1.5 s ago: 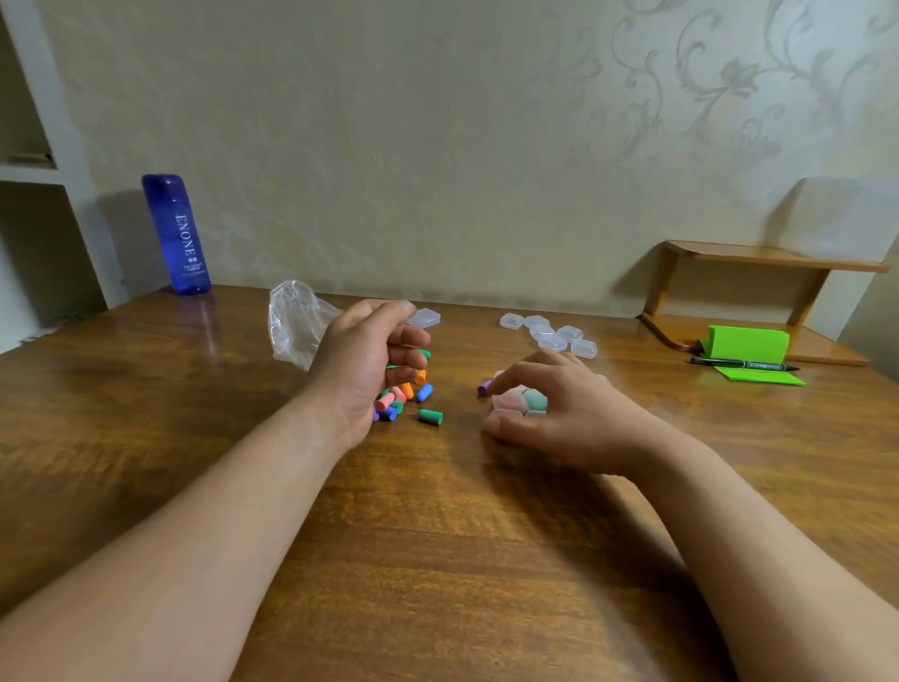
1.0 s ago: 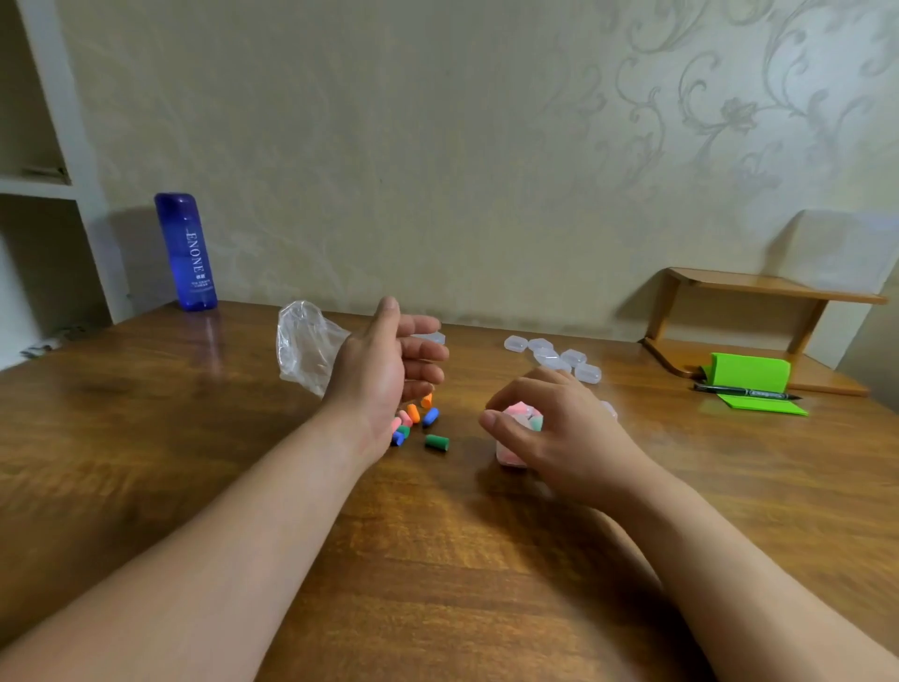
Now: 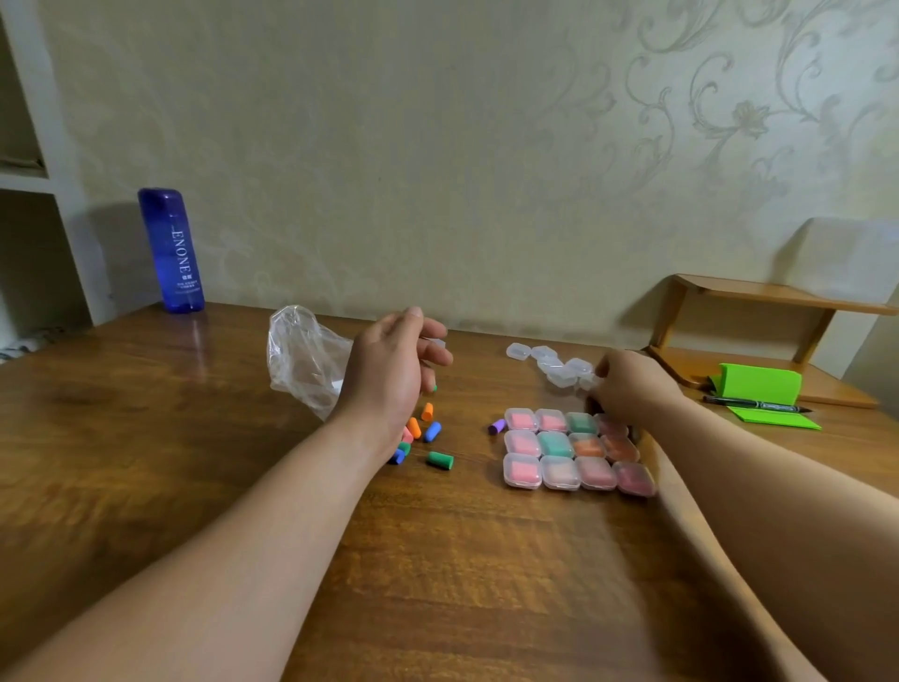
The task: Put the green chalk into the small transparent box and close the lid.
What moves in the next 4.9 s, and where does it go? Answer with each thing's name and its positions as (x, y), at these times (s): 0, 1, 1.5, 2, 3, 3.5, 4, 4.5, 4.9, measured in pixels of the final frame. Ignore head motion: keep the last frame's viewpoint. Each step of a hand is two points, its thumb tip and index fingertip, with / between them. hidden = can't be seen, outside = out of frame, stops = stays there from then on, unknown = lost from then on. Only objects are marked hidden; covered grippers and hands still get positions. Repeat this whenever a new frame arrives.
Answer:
small transparent box: (590, 381) (421, 388) (432, 404) (427, 414) (351, 393) (313, 383) (326, 389) (353, 391) (365, 396)
pink chalk piece: (392, 441) (392, 441) (392, 441) (392, 441) (392, 441) (392, 441) (403, 408) (415, 370) (366, 408)
left hand: (407, 315)/(438, 337) (420, 384)/(427, 368) (433, 399)/(444, 368) (434, 406)/(442, 384) (354, 343)/(399, 364) (307, 345)/(356, 351) (323, 352)/(364, 360) (344, 351)/(392, 364) (360, 359)/(421, 370)
right hand: (591, 393)/(601, 382) (422, 400)/(422, 360) (445, 375)/(449, 391) (435, 392)/(443, 399) (451, 363)/(432, 382) (420, 397)/(398, 385) (390, 439)/(380, 429) (419, 367)/(429, 370) (367, 405)/(375, 400)

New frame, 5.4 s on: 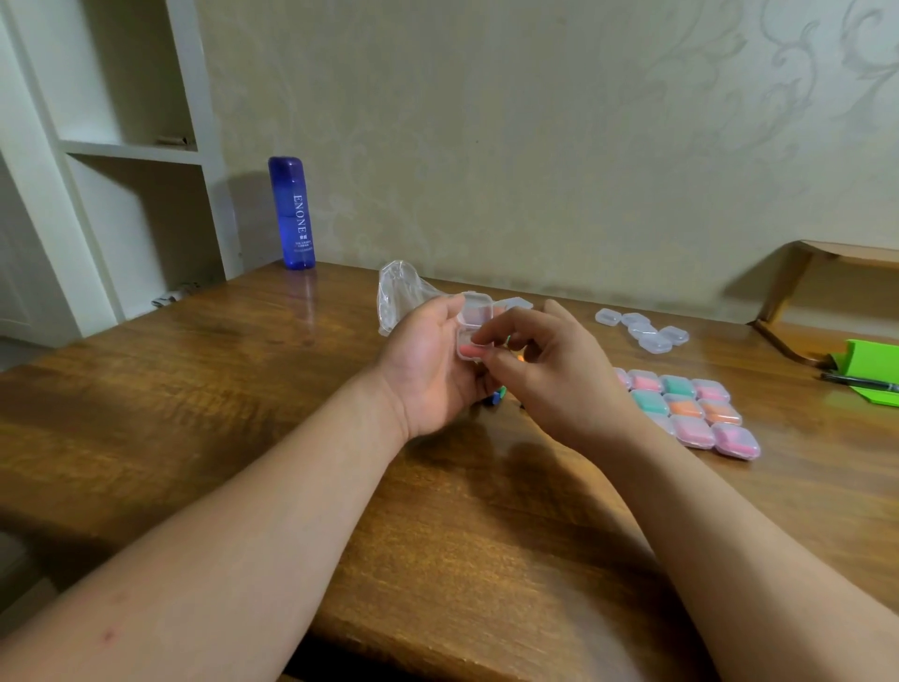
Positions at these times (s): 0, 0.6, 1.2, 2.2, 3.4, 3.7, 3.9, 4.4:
small transparent box: (473, 335) (437, 320) (439, 322) (467, 330) (484, 340) (469, 339) (485, 331) (491, 335)
pink chalk piece: (473, 350) (434, 334) (436, 336) (465, 345) (478, 357) (465, 345) (482, 336) (568, 362)
pink chalk piece: (500, 378) (500, 378) hidden hidden (483, 344) (469, 336) (484, 328) (567, 354)
left hand: (462, 301)/(517, 316) (426, 295)/(464, 300) (427, 295)/(468, 300) (458, 301)/(498, 312) (473, 299)/(518, 325) (456, 296)/(502, 325) (485, 305)/(520, 322) (499, 329)/(518, 325)
right hand: (475, 346)/(475, 341) (503, 373)/(481, 351) (499, 374)/(489, 370) (494, 311)/(491, 306) (531, 280)/(505, 302) (461, 354)/(465, 336) (476, 340)/(497, 317) (482, 359)/(502, 293)

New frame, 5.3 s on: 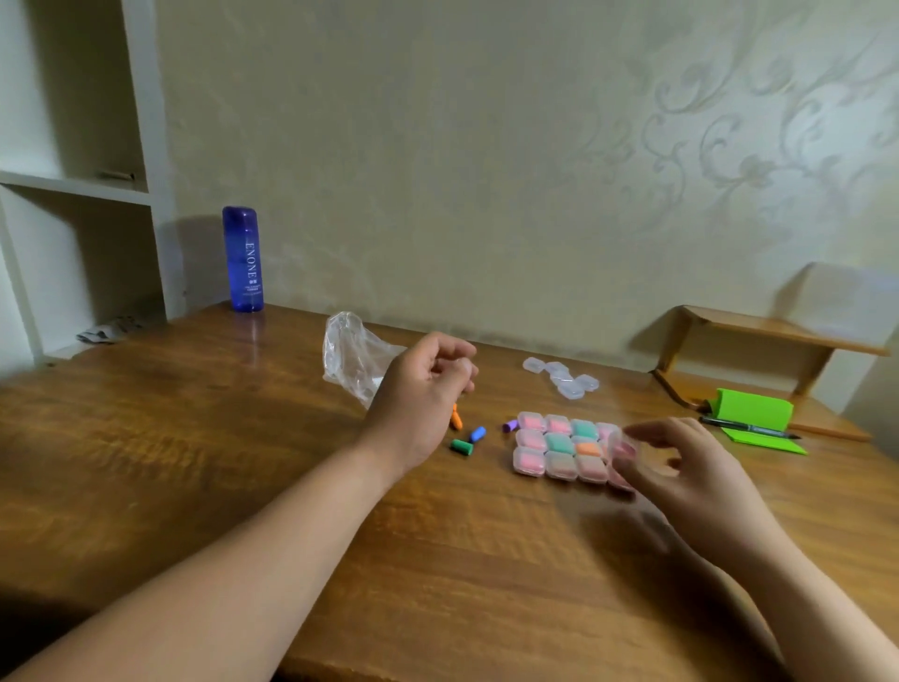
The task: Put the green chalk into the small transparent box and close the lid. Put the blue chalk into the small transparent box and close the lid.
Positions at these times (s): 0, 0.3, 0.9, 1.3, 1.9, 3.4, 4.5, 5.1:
small transparent box: (622, 449) (622, 483) (619, 496) stops
small transparent box: (570, 389) (570, 389) (570, 389) (570, 389) (562, 382) (459, 382) (455, 383) (458, 402)
pink chalk piece: (622, 453) (622, 487) (622, 497) stops
pink chalk piece: (622, 446) (624, 480) (622, 490) stops
left hand: (459, 360)/(471, 352) (474, 376)/(481, 368) (463, 375)/(472, 368) (440, 318)/(464, 326) (429, 305)/(455, 330) (460, 380)/(470, 355) (443, 381)/(464, 368) (459, 432)/(480, 410)
right hand: (616, 459)/(622, 439) (614, 501)/(621, 480) (614, 491)/(625, 469) (607, 398)/(609, 396) (565, 394)/(577, 388) (468, 367)/(463, 373) (471, 372)/(473, 381) (474, 369)/(466, 379)

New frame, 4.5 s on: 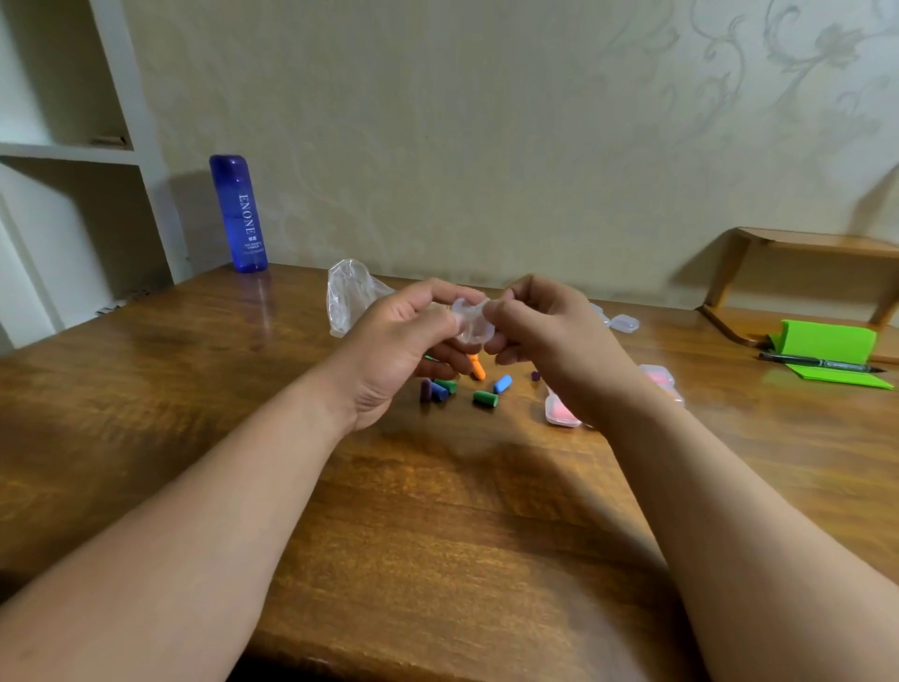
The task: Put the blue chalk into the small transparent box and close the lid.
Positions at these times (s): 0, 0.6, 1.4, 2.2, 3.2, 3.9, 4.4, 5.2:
small transparent box: (472, 323) (477, 345) (414, 314) (439, 326) (392, 307) (423, 322) (443, 331) (449, 336)
green chalk piece: (485, 399) (482, 399) (478, 399) (434, 345) (394, 322) (423, 338) (441, 350) (445, 351)
green chalk piece: (445, 384) (445, 384) (445, 384) hidden (441, 383) (502, 312) (437, 334) (446, 341)
left hand: (458, 322)/(482, 306) (479, 379)/(503, 353) (407, 285)/(446, 303) (432, 292)/(482, 309) (386, 281)/(426, 289) (410, 294)/(455, 308) (435, 301)/(487, 323) (438, 297)/(487, 319)
right hand: (491, 310)/(494, 322) (494, 307)/(485, 320) (481, 393)/(485, 394) (452, 341)/(445, 339) (449, 369)/(450, 369) (514, 313)/(518, 308) (457, 331)/(449, 330) (485, 302)/(478, 301)

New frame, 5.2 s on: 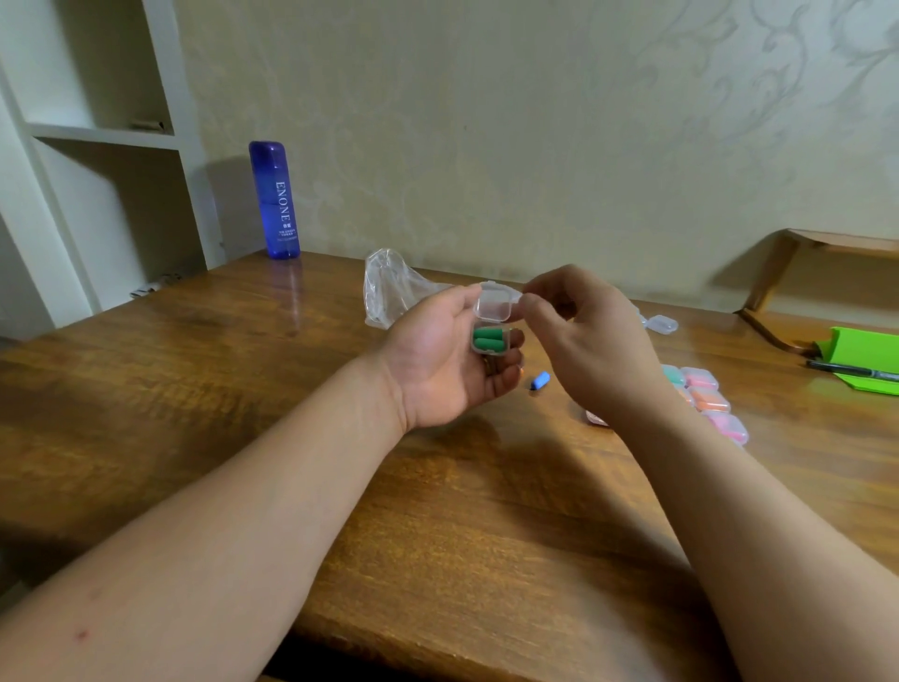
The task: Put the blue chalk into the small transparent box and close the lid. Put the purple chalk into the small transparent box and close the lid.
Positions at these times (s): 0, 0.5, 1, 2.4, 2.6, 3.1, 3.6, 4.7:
small transparent box: (492, 329) (478, 328) (491, 332) (678, 433) (688, 444) stops
small transparent box: (662, 325) (662, 325) (662, 325) (662, 325) (662, 325) (662, 325) (662, 325) (581, 243)
green chalk piece: (489, 345) (477, 335) (490, 338) (682, 438) (692, 449) stops
green chalk piece: (489, 335) (478, 328) (492, 332) (678, 430) (688, 441) stops
left hand: (482, 289)/(530, 314) (468, 287)/(518, 318) (502, 321)/(522, 315) (499, 294)/(517, 302) (499, 293)/(519, 301) (501, 291)/(521, 299) (465, 225)/(508, 246) (538, 269)/(557, 286)
right hand: (532, 296)/(524, 295) (478, 348)/(485, 327) (483, 354)/(501, 272) (665, 455)/(661, 421) (673, 460)/(667, 429) (660, 453)/(670, 424) (683, 286)/(674, 286) (570, 249)/(575, 230)

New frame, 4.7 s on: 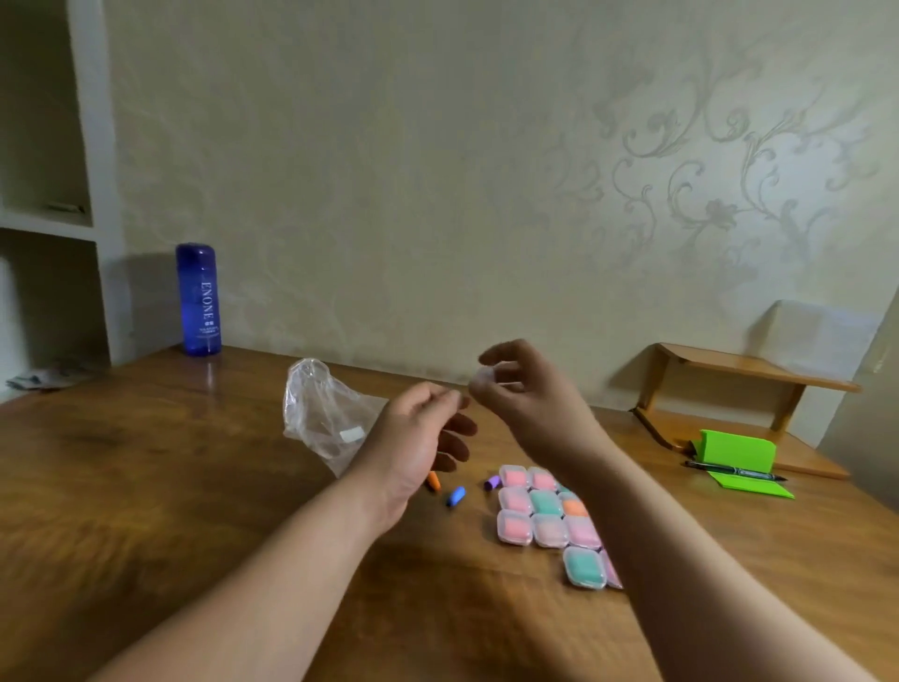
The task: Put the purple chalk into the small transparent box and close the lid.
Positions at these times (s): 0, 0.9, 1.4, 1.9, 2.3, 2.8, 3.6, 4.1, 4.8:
small transparent box: (483, 380) (430, 430) (451, 440) (445, 446) (442, 448) (443, 450) (370, 419) (377, 426) (408, 435)
blue chalk piece: (457, 496) (457, 496) (457, 496) (457, 496) (457, 496) (457, 496) (450, 492) (447, 489) (399, 458)
left hand: (449, 395)/(467, 409) (433, 403)/(441, 446) (446, 439)/(457, 422) (443, 446)/(451, 424) (437, 452)/(454, 430) (430, 468)/(452, 446) (367, 385)/(404, 396) (375, 392)/(411, 405) (396, 399)/(438, 413)
right hand: (477, 378)/(481, 360) (430, 446)/(431, 420) (459, 414)/(455, 428) (449, 432)/(450, 436) (445, 439)/(451, 445) (479, 430)/(468, 426) (439, 488)/(440, 476) (442, 499)/(436, 477) (412, 458)/(414, 456)

